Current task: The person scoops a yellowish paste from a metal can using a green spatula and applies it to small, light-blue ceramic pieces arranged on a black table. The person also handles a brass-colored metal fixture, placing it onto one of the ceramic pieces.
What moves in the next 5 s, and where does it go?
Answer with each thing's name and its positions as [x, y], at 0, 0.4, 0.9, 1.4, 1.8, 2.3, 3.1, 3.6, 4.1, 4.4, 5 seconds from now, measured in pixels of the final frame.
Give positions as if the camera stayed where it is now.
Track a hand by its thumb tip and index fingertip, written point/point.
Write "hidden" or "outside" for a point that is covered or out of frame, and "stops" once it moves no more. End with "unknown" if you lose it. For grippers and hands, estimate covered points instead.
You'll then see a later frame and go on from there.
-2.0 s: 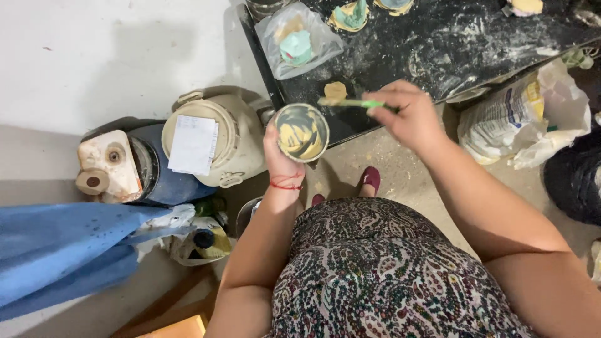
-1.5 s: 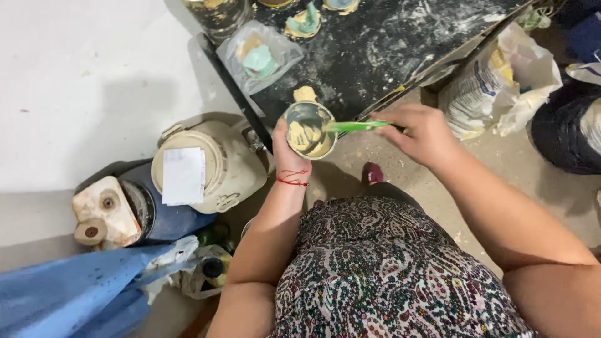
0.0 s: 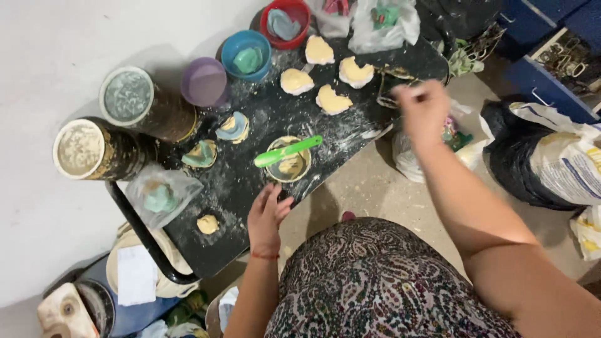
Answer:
brass hinged fixture (dental articulator): [396, 88] [394, 84] [390, 119] [177, 241] [188, 219] [194, 206] [192, 208] [177, 213] stops
mint-green dental cast: [159, 198] [159, 198] [159, 198] [159, 198] [159, 198] [159, 198] [159, 198] [159, 198] [168, 195] [152, 200] [117, 274]
left hand: [274, 191]/[272, 185] [279, 207]/[283, 200] [254, 231]/[259, 223] [171, 253]/[158, 239] [174, 222]/[169, 212] [181, 208]/[174, 202] [179, 216]/[172, 207] [147, 218]/[140, 203] [176, 209]/[162, 184] [162, 214]/[146, 188] [126, 290]/[105, 260]
right hand: [398, 86]/[411, 94] [399, 86]/[405, 95] [402, 120]/[400, 138] [182, 234]/[188, 230] [195, 209]/[195, 206] [201, 201]/[198, 188] [208, 200]/[208, 188] [206, 185]/[189, 173] [216, 190]/[204, 178] [224, 189]/[214, 178] [138, 295]/[125, 251]

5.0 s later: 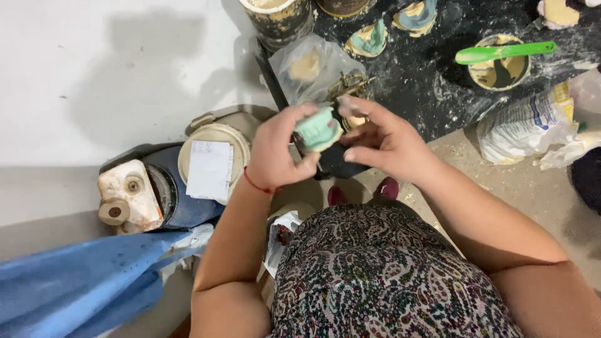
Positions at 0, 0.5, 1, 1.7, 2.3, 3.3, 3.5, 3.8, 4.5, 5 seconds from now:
mint-green dental cast: [318, 130] [380, 197] [456, 248] [402, 211] [392, 199] [355, 114] stops
left hand: [318, 152]/[315, 109] [378, 219]/[362, 179] [441, 260]/[423, 224] [392, 221]/[388, 202] [388, 216]/[378, 188] [340, 127]/[345, 110] [338, 129]/[345, 112] [337, 131]/[345, 113] [331, 138]/[346, 117] [330, 137]/[347, 119]
right hand: [344, 158]/[347, 102] [381, 212]/[378, 171] [458, 265]/[458, 231] [418, 227]/[411, 189] [407, 211]/[397, 179] [365, 121]/[361, 102] [365, 121]/[361, 103] [366, 120]/[361, 103] [371, 121]/[363, 106] [372, 122]/[363, 108]

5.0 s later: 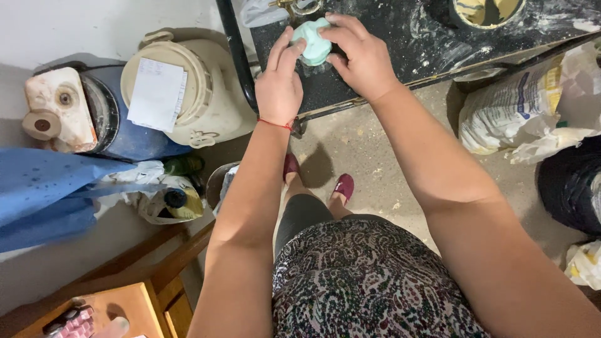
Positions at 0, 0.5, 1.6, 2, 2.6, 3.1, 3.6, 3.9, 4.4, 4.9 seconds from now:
left hand: [283, 68]/[303, 45] [283, 70]/[303, 44] [286, 58]/[285, 37] [300, 48]/[274, 29] [284, 32]/[266, 18] [289, 7]/outside [285, 1]/outside [285, 0]/outside [293, 42]/[277, 33] [296, 46]/[274, 36]
right hand: [334, 57]/[322, 32] [334, 57]/[323, 31] [346, 31]/[335, 1] [329, 31]/[331, 14] [323, 49]/[338, 4] [320, 71]/[336, 7] [317, 72]/[336, 6] [320, 65]/[336, 6] [316, 72]/[331, 9] [319, 69]/[335, 6]

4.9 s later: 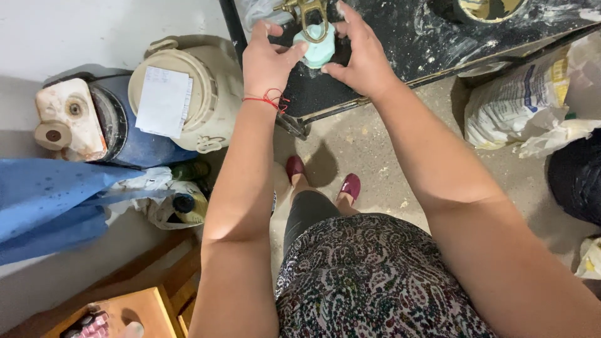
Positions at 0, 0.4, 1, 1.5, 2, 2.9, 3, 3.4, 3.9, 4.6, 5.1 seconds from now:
left hand: [303, 46]/[281, 37] [305, 46]/[281, 37] [302, 48]/[282, 38] [301, 49]/[281, 40] [302, 49]/[281, 40] [303, 45]/[279, 38] [303, 46]/[280, 38] [304, 47]/[281, 38] [300, 47]/[276, 41] [386, 93]/[376, 77] outside
right hand: [326, 69]/[341, 5] [325, 69]/[342, 6] [328, 71]/[339, 9] [327, 70]/[336, 10] [328, 70]/[336, 11] [336, 46]/[341, 13] [340, 40]/[340, 14] [336, 41]/[333, 25] [344, 37]/[339, 16] outside [543, 3]/[538, 0]

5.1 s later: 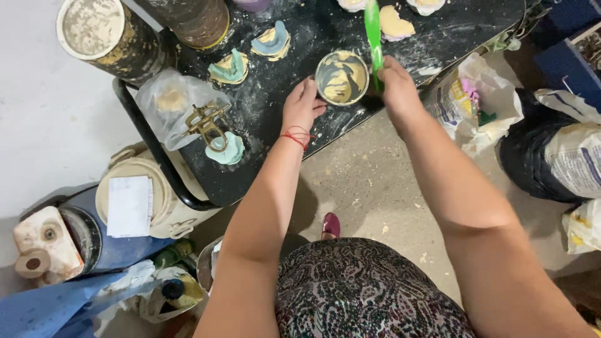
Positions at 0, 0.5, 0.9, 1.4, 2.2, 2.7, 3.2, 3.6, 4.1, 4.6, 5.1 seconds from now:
small grey mixing cup: [342, 78] [264, 134] [217, 173] [136, 191] [131, 178] [152, 167] [166, 170] [151, 189] [140, 185] [159, 174] [128, 201]
green spatula: [375, 39] [308, 83] [180, 153] [114, 169] [150, 206] [177, 187] [185, 176] [201, 173] [187, 170] [214, 151] [192, 209]
left hand: [312, 80]/[317, 76] [248, 127]/[251, 101] [199, 156]/[211, 134] [99, 178]/[123, 152] [96, 167]/[107, 138] [130, 157]/[123, 130] [142, 155]/[132, 131] [134, 184]/[124, 151] [99, 182]/[118, 158] [122, 164]/[138, 150] [136, 213]/[121, 175]
right hand: [380, 75]/[375, 74] [320, 107]/[319, 106] [202, 146]/[193, 143] [134, 161]/[117, 160] [188, 220]/[168, 205] [209, 198]/[191, 184] [215, 170]/[199, 161] [222, 189]/[210, 170] [213, 184]/[202, 182] [247, 138]/[221, 141] [213, 225]/[209, 219]

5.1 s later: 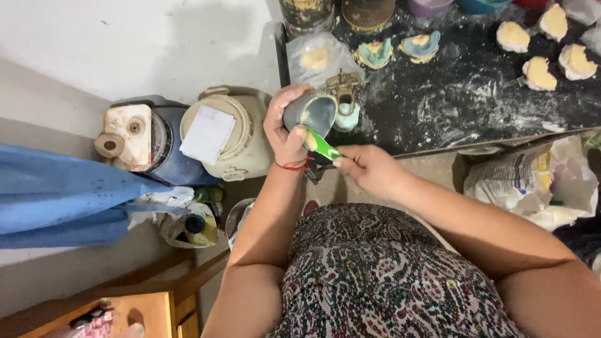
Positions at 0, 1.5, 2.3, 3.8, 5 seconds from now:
small grey mixing cup: [311, 115] [314, 166] [314, 168] [335, 132] [346, 123]
green spatula: [325, 148] [363, 106] [368, 109] [344, 154] [384, 99]
left hand: [307, 127]/[301, 94] [287, 164]/[298, 151] [287, 165]/[300, 153] [321, 121]/[328, 103] [331, 102]/[342, 86]
right hand: [339, 168]/[331, 163] [380, 105]/[374, 99] [389, 109]/[384, 105] [371, 168]/[368, 155] [407, 105]/[407, 106]

